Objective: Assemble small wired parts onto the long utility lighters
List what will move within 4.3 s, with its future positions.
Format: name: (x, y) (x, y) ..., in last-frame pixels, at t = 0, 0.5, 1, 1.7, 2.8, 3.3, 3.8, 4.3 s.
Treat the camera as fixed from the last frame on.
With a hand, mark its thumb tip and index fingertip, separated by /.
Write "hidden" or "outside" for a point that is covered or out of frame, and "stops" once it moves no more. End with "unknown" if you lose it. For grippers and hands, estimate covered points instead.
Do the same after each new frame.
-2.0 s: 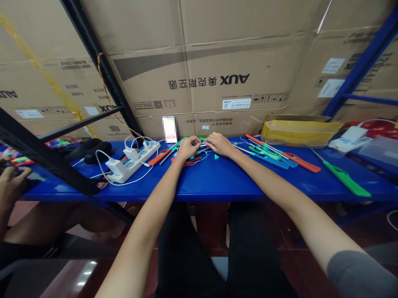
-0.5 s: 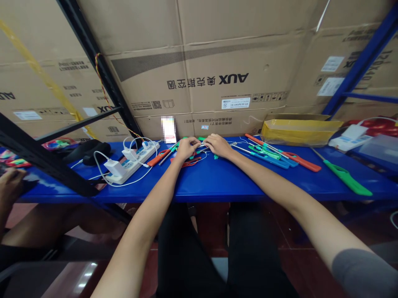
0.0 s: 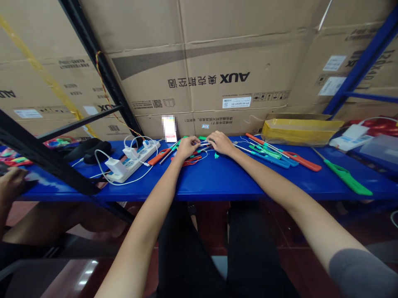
thin white wire with small part: (204, 142) (206, 132) (203, 135) (207, 134) (208, 134) (205, 134) stops
left hand: (199, 145)/(199, 144) (197, 143)/(197, 145) (192, 136)/(193, 139) (196, 139)/(199, 144) (195, 140)/(197, 142) (194, 141)/(196, 142) (193, 141)/(197, 139) (194, 141)/(198, 138)
right hand: (208, 141)/(206, 143) (215, 132)/(212, 133) (213, 137)/(210, 138) (218, 134)/(215, 135) (219, 132)/(216, 133) (217, 134)/(214, 135) (216, 138)/(212, 137) (216, 139)/(211, 138)

